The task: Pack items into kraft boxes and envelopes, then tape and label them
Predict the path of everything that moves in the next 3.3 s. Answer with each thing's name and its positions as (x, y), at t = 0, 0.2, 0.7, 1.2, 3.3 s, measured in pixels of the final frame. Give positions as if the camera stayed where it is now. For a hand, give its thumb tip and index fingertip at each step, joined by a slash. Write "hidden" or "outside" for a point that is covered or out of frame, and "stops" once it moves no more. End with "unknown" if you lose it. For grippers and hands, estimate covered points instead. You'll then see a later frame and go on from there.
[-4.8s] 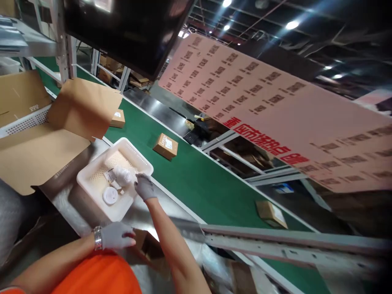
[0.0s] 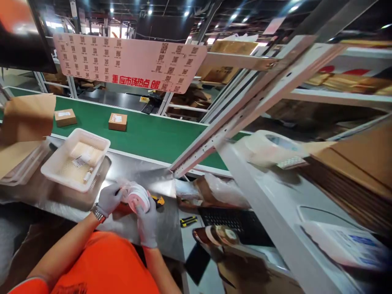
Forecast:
round white jar: (139, 198) (130, 199) (121, 191) (122, 192) hidden
clear bubble wrap pouch: (133, 195) (126, 194) (117, 186) (120, 185) (129, 196)
left hand: (121, 189)/(122, 194) (119, 188)/(120, 192) (114, 192)/(113, 195) (119, 194)/(119, 200) (129, 193)/(129, 201)
right hand: (136, 200)/(145, 193) (126, 202)/(135, 192) (119, 195)/(129, 185) (123, 195)/(130, 182) (128, 204)/(128, 191)

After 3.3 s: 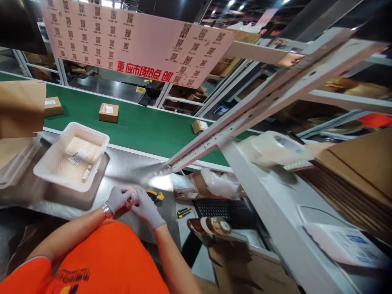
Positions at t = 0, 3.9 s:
small white bottle: (86, 173) (119, 195)
small kraft box: (124, 208) (122, 196)
left hand: (133, 195)/(133, 202) (120, 197)/(116, 189)
right hand: (131, 204)/(130, 190) (124, 199)/(123, 194)

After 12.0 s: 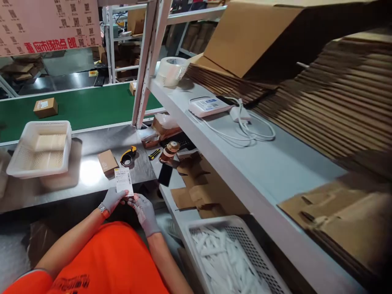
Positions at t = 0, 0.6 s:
left hand: (129, 191)/(129, 190) (137, 196)/(134, 196)

